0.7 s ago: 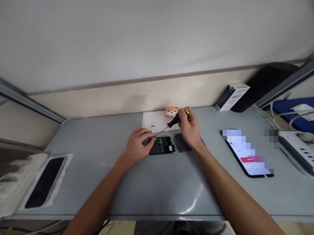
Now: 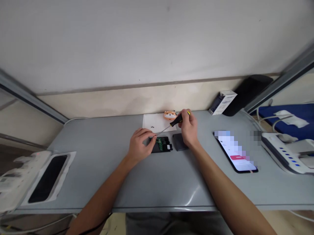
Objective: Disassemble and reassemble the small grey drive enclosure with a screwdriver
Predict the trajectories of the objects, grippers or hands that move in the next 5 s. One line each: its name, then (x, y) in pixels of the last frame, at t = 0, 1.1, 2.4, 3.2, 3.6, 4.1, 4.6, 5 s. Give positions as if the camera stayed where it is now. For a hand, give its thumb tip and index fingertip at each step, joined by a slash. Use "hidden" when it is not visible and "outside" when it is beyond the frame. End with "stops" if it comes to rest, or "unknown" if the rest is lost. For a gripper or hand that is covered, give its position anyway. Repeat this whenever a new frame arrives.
black and yellow screwdriver: (174, 123) (174, 123) (178, 122) (175, 123) (175, 124) (167, 129) stops
left hand: (154, 136)/(156, 138) (154, 134)/(155, 136) (152, 134)/(155, 136) (153, 135)/(155, 136) (154, 136)/(156, 135) (144, 137)/(150, 138) (148, 139)/(154, 141) (148, 139)/(154, 139)
right hand: (183, 108)/(180, 119) (184, 109)/(181, 118) (191, 108)/(185, 118) (186, 109)/(182, 119) (185, 110)/(182, 119) (171, 118)/(172, 123) stops

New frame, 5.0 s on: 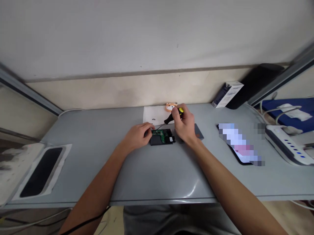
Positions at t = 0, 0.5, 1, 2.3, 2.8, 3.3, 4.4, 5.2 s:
black and yellow screwdriver: (169, 119) (168, 121) (168, 120) (164, 113) (161, 114) (162, 113) (188, 137) (177, 114)
enclosure base with green circuit board: (162, 137) (162, 137) (162, 137) (162, 137) (162, 137) (161, 137) (165, 138) (169, 136)
grey enclosure cover: (195, 132) (195, 132) (195, 132) (195, 132) (195, 132) (195, 132) (173, 139) (170, 133)
left hand: (149, 130)/(155, 131) (151, 131)/(155, 132) (150, 131)/(155, 133) (150, 131)/(154, 132) (150, 131)/(154, 133) (150, 130)/(153, 134) (157, 147)/(160, 129) (161, 135)/(163, 133)
right hand: (173, 107)/(173, 113) (171, 108)/(172, 114) (172, 108)/(173, 114) (170, 95)/(159, 104) (165, 98)/(157, 104) (156, 103)/(157, 108) (176, 147)/(167, 135) (190, 102)/(181, 113)

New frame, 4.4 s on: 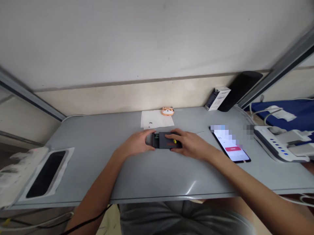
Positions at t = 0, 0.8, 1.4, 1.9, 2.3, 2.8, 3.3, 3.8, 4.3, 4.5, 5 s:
black and yellow screwdriver: (183, 138) (172, 118) (167, 120) (173, 119) (174, 122) (172, 124) (168, 120) (165, 121) (178, 120) (181, 121) (181, 122)
enclosure base with green circuit board: (161, 140) (164, 139) (162, 136) stops
grey enclosure cover: (168, 140) (165, 136) (161, 130) (163, 129) (163, 129) (163, 129) (162, 129) (160, 128) (162, 128) stops
left hand: (154, 149)/(157, 132) (158, 138)/(160, 136) (154, 131)/(155, 135) (155, 138)/(153, 131) (155, 137)/(152, 131) (156, 135)/(154, 134) (154, 136)/(152, 138) (150, 134)/(149, 137) (158, 134)/(159, 133) (160, 134)/(162, 135) (162, 133)/(165, 131)
right hand: (172, 148)/(163, 137) (182, 107)/(175, 116) (174, 111)/(169, 119) (184, 106)/(178, 116) (181, 109)/(177, 118) (179, 109)/(176, 119) (174, 110)/(170, 119) (169, 114)/(166, 121) (186, 108)/(183, 116) stops

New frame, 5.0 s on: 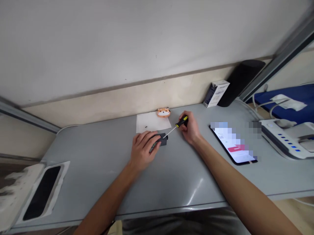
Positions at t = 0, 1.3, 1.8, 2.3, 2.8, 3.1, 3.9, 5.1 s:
black and yellow screwdriver: (178, 125) (173, 120) (167, 121) (163, 123) (170, 117) (173, 117) (178, 122) (161, 124)
grey enclosure cover: (158, 138) (158, 137) (159, 137) (155, 138) (162, 146) (163, 146) (162, 138) (158, 138)
left hand: (158, 140)/(161, 138) (157, 142)/(164, 140) (156, 143)/(164, 140) (146, 145)/(153, 138) (152, 139)/(154, 137) (155, 157)/(159, 136) (153, 139)/(154, 141) (150, 141)/(150, 140)
right hand: (183, 111)/(182, 118) (181, 108)/(176, 117) (172, 112)/(169, 119) (168, 115)/(165, 121) (180, 108)/(174, 115) (183, 107)/(178, 115) (187, 105)/(183, 116) (165, 118)/(162, 123)

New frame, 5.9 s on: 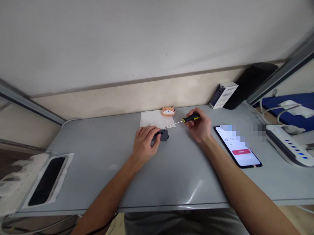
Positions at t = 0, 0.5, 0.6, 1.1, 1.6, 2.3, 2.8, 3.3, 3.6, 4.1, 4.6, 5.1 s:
black and yellow screwdriver: (186, 120) (183, 121) (183, 122) (183, 121) (184, 120) (184, 122) (188, 118) (195, 124) (185, 136) (185, 139) stops
left hand: (158, 134)/(161, 131) (159, 135)/(162, 129) (159, 135)/(163, 130) (159, 136)/(163, 130) (160, 136)/(163, 130) (160, 136)/(164, 130) (161, 139)/(167, 131) (154, 135)/(153, 129) (155, 134)/(156, 130) (155, 134)/(157, 132) (146, 130)/(151, 128) (148, 133)/(154, 131)
right hand: (195, 106)/(192, 115) (190, 110)/(190, 117) (190, 111)/(189, 117) (191, 111)/(190, 116) (191, 110)/(190, 116) (189, 113)/(190, 117) (196, 108)/(194, 114) (199, 108)/(199, 118) (182, 125)/(187, 137) (178, 134)/(190, 142) stops

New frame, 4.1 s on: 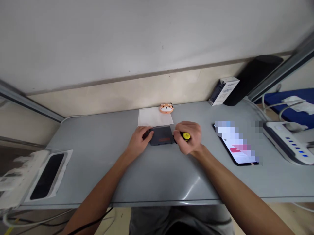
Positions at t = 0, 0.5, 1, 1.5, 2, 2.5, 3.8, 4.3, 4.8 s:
left hand: (152, 132)/(154, 130) (143, 128)/(148, 125) (145, 130)/(151, 128) (145, 131)/(152, 131) (145, 132)/(153, 133) (145, 132)/(152, 133) (149, 135)/(155, 136) (150, 135)/(155, 136) (152, 139)/(158, 137)

